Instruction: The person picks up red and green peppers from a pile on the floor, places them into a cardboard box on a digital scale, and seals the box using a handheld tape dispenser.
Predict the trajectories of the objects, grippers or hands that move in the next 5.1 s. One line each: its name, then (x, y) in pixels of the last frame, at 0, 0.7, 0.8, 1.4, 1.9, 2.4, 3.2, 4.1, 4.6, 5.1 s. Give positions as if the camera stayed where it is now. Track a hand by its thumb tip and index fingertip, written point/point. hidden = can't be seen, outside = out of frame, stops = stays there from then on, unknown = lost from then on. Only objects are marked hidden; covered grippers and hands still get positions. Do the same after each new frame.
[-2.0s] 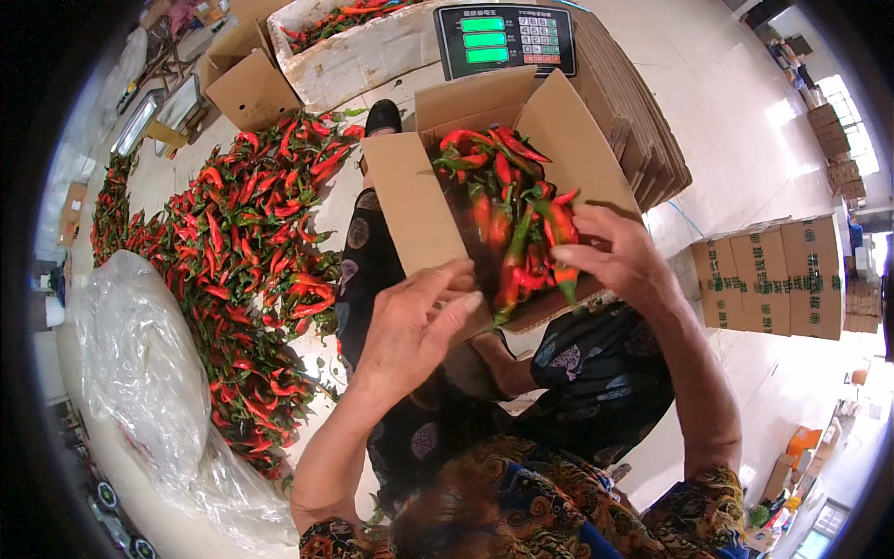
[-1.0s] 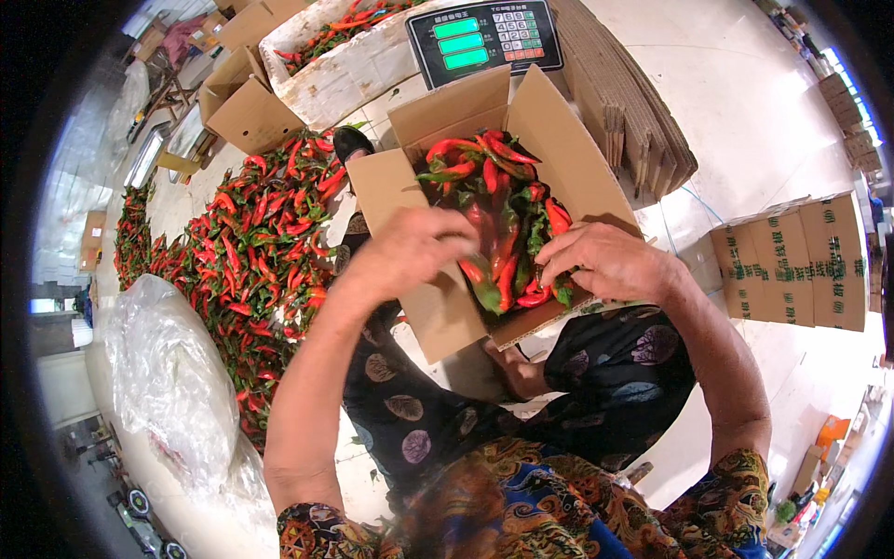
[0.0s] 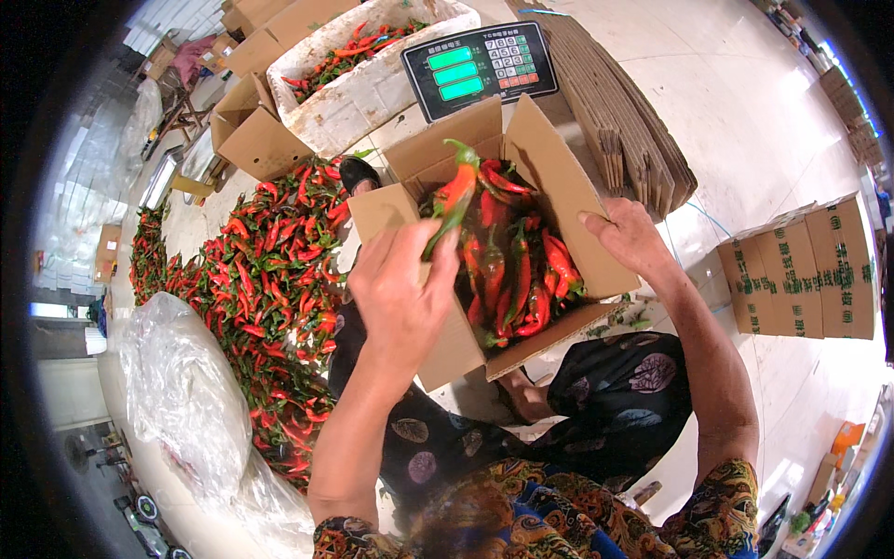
open cardboard box: (500, 240) (530, 248) (543, 251) (540, 254) (530, 250) (514, 260) (539, 250) (490, 261) stops
left hand: (447, 239)/(440, 233) (458, 288)/(442, 258) (480, 291)/(466, 260) (456, 279)/(449, 260) (441, 272)/(434, 253) (439, 295)/(439, 286) (363, 303)/(365, 283) (385, 380)/(379, 373) (398, 372)/(394, 365) (373, 384)/(366, 376)
right hand: (583, 218)/(594, 217) (620, 224)/(615, 222) (622, 230)/(617, 221) (619, 239)/(613, 230) (616, 234)/(614, 235) (604, 233)/(606, 230) (627, 206)/(639, 175) (495, 334)/(490, 324) (363, 400)/(380, 382) (382, 360)/(389, 360)

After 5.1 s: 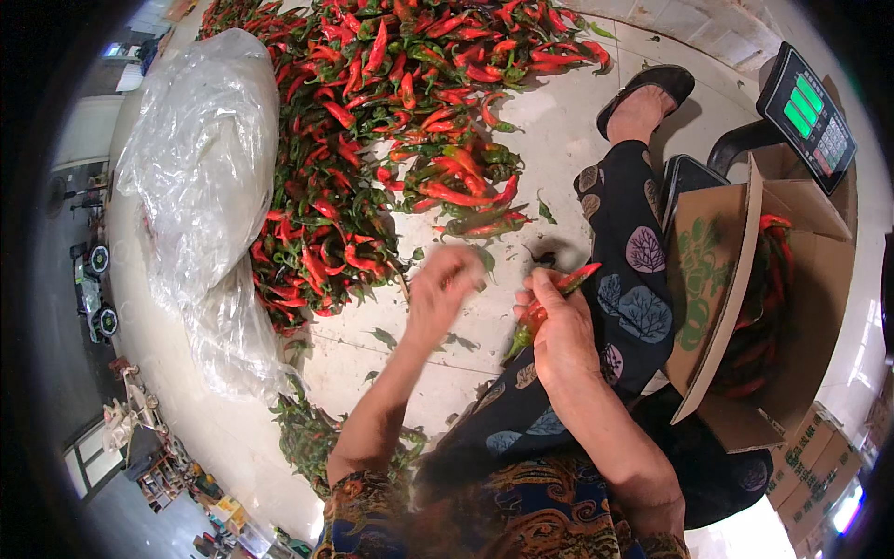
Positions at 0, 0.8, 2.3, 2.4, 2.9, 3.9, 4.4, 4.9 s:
bunch of red and green peppers: (555, 298) (553, 314) (550, 305) (539, 307) (544, 304) (550, 295) (537, 288) (543, 290)
left hand: (486, 283)/(475, 263) (409, 376)/(412, 378) (431, 387)/(435, 374) (443, 297)/(439, 276) (460, 251)/(471, 254) (488, 225)/(477, 219) (500, 299)/(490, 277) (444, 236)/(453, 212)
right hand: (537, 272)/(538, 275) (538, 283)/(539, 270) (546, 266)/(543, 252) (536, 267)/(532, 259) (537, 271)/(537, 261) (544, 276)/(551, 261) (521, 279)/(537, 254) (524, 282)/(531, 259)

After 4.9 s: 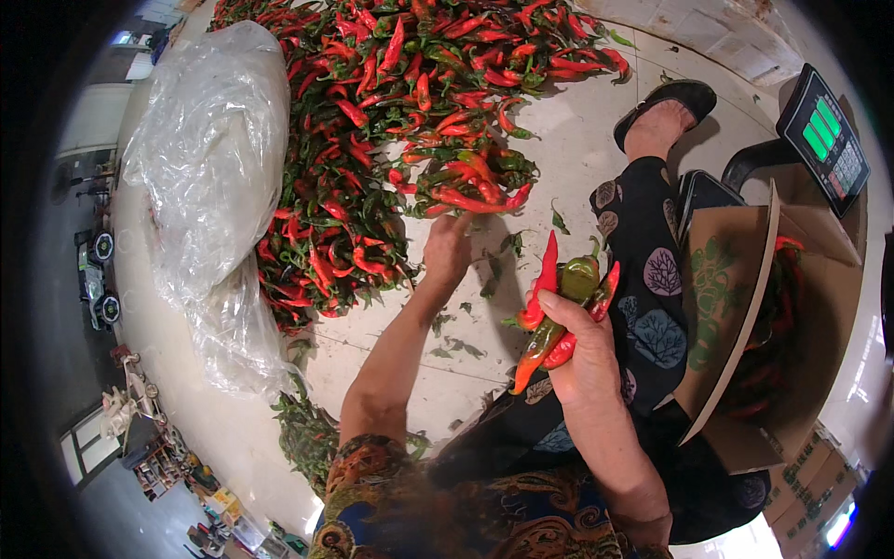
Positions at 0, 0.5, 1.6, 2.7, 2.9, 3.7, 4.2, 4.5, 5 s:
bunch of red and green peppers: (566, 307) (566, 307) (561, 308) (553, 303) (552, 297) (516, 333) (606, 357) (691, 388) (786, 285)
long curved red pepper: (472, 203) (472, 203) (420, 186) (429, 230) (406, 253) (400, 384) (565, 479) (707, 487) (745, 321)
left hand: (462, 240)/(472, 216) (456, 249)/(465, 238) (438, 207)/(436, 196) (425, 239)/(428, 231) (432, 253)/(441, 238) (464, 381)/(467, 298) (574, 437)/(571, 316) (690, 448)/(691, 340) (769, 318)/(740, 256)
right hand: (547, 298)/(555, 274) (553, 294)/(558, 269) (546, 302)/(547, 275) (528, 301)/(542, 264) (525, 300)/(537, 261) (520, 378)/(516, 290) (641, 423)/(636, 351) (756, 446)/(747, 384) (822, 333)/(806, 306)

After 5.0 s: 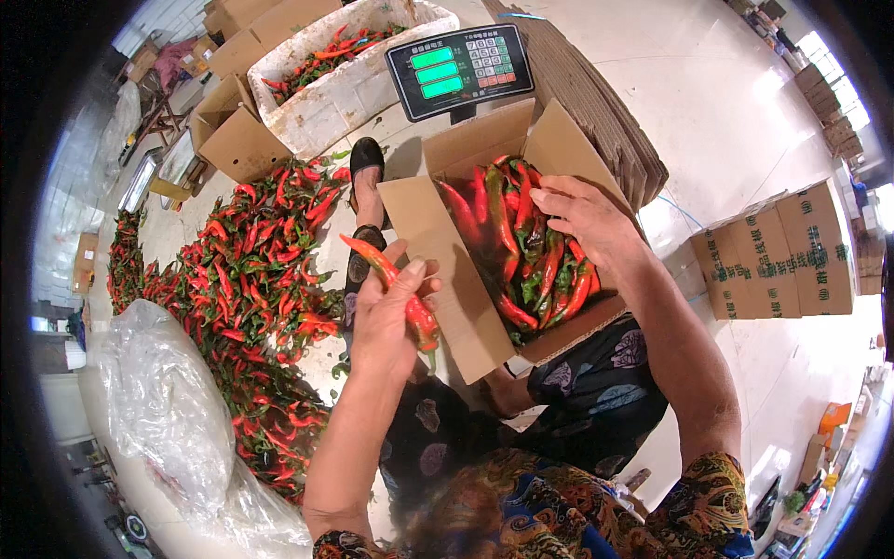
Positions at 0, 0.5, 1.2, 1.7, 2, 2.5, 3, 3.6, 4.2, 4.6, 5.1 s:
long curved red pepper: (398, 284) (474, 241) (499, 249) (499, 249) (499, 249) (499, 249) (499, 249) (499, 249) (499, 249) (499, 249) hidden
bunch of red and green peppers: hidden hidden hidden hidden hidden hidden hidden hidden hidden (317, 336) (407, 331)
left hand: (420, 261)/(405, 245) (475, 251)/(469, 226) (355, 284)/(359, 271) (357, 445)/(357, 439) (370, 428)/(368, 423) (412, 464)/(412, 460) (422, 465)/(423, 461) (384, 438)/(386, 433) (313, 329)/(305, 313) (325, 348)/(324, 348) (385, 357)/(377, 344)
right hand: (534, 191)/(536, 186) (550, 182)/(544, 177) (519, 232)/(516, 222) (452, 414)/(433, 382) (430, 430)/(422, 417) (440, 435)/(434, 421) (461, 438)/(456, 426) (445, 410)/(442, 404) (405, 376)/(405, 379) (403, 361)/(402, 362) (402, 337)/(404, 340)

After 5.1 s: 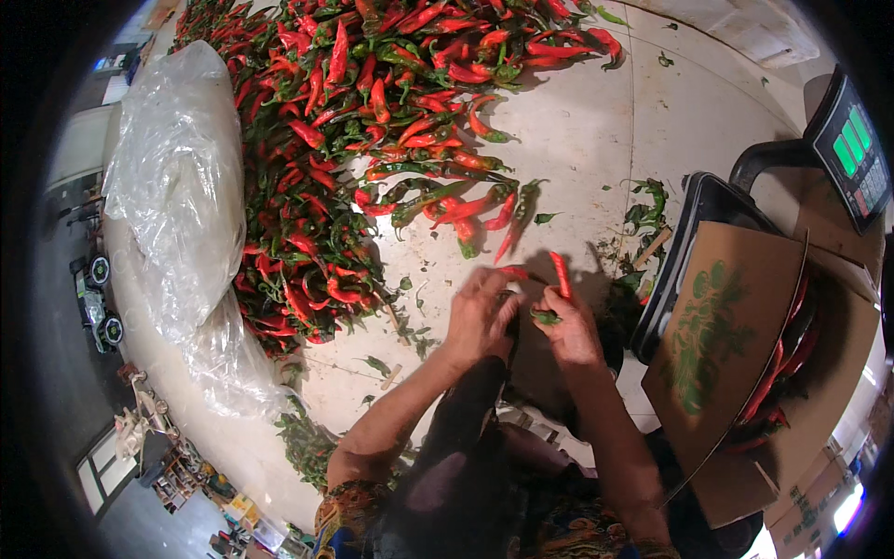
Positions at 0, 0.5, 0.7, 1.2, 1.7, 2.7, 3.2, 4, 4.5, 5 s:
bunch of red and green peppers: (559, 284) (572, 303) (562, 308) (571, 298) (559, 296) (559, 295) (556, 293) (553, 305) (563, 305) (564, 302)
long yellow-green pepper: (430, 200) (430, 200) (430, 200) (430, 200) (430, 200) (431, 206) (466, 246) (536, 291) (551, 292) (552, 291)
left hand: (519, 303)/(521, 280) (515, 286)/(508, 269) (551, 312)/(545, 296) (546, 300)/(544, 285) (462, 230)/(458, 214) (437, 217)/(437, 208) (464, 247)/(476, 244) (411, 206)/(406, 194) (405, 363)/(410, 360) (440, 209)/(436, 208)
right hand: (551, 289)/(545, 289) (564, 310)/(558, 301) (562, 297)/(552, 291) (568, 281)/(567, 277) (551, 283)/(548, 275) (560, 295)/(550, 278) (550, 297)/(540, 270) (550, 312)/(540, 289) (567, 311)/(552, 291) (567, 312)/(554, 293)

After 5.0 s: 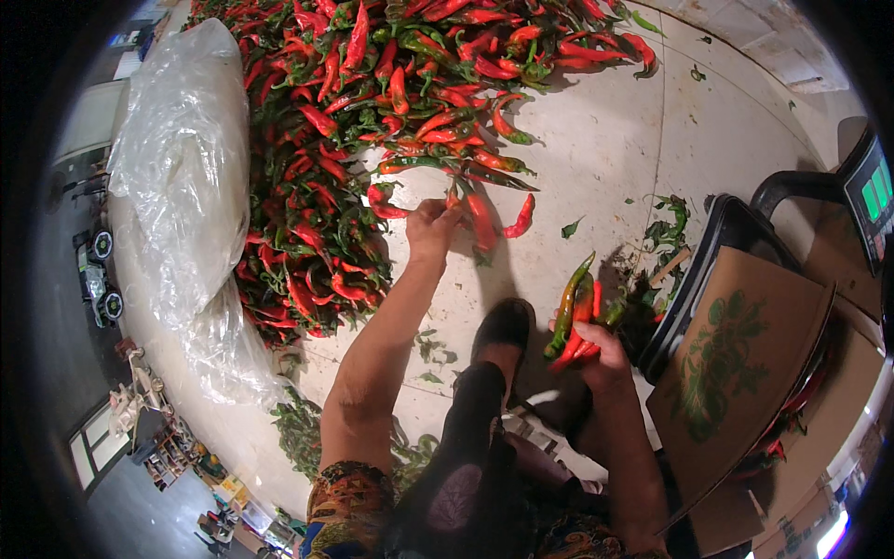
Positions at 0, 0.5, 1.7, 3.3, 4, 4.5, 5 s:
bunch of red and green peppers: (578, 316) (579, 316) (581, 316) (724, 544) (747, 547) (766, 470) (766, 470)
long yellow-green pepper: (567, 305) (568, 305) (566, 303) (738, 457) (770, 459) (748, 460) hidden
left hand: (457, 208)/(452, 206) (465, 220)/(462, 213) (523, 230)/(517, 219) outside/(757, 449) (755, 543)/(772, 494) (756, 458)/(761, 390) (702, 457)/(722, 446)
right hand: (581, 327)/(568, 305) (582, 325)/(571, 301) (579, 326)/(570, 298) (702, 550)/(755, 492) outside/(763, 506) (790, 481)/(791, 450) (773, 451)/(783, 435)

